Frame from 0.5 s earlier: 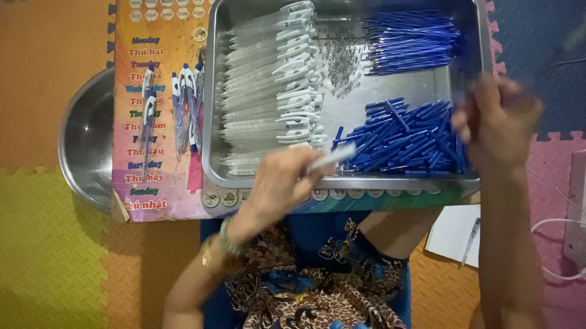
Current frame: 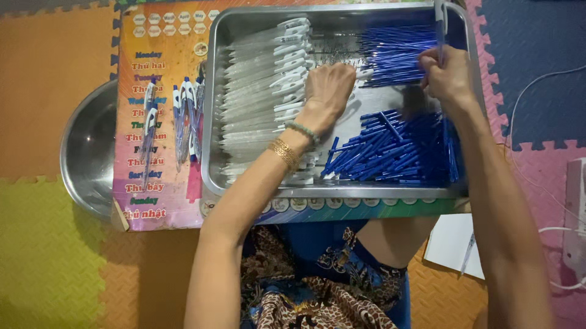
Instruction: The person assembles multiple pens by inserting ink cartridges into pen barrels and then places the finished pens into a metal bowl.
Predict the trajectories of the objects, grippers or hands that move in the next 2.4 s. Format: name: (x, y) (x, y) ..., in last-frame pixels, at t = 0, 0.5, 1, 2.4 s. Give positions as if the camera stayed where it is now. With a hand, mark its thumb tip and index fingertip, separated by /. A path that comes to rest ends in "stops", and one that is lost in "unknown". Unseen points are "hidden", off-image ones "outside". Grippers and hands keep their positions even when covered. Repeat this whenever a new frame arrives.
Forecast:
clear pen with blue ink and white clip: (440, 37) (465, 119) (411, 216) (381, 222)
clear pen with blue ink and white clip: (149, 144) (149, 144) (149, 144) (288, 227)
left hand: (336, 72)/(339, 89) (282, 121)/(280, 104) (162, 127)/(146, 111) (297, 209)/(318, 199)
right hand: (423, 57)/(417, 59) (429, 128)/(412, 141) (389, 218)/(376, 218) (325, 215)/(328, 212)

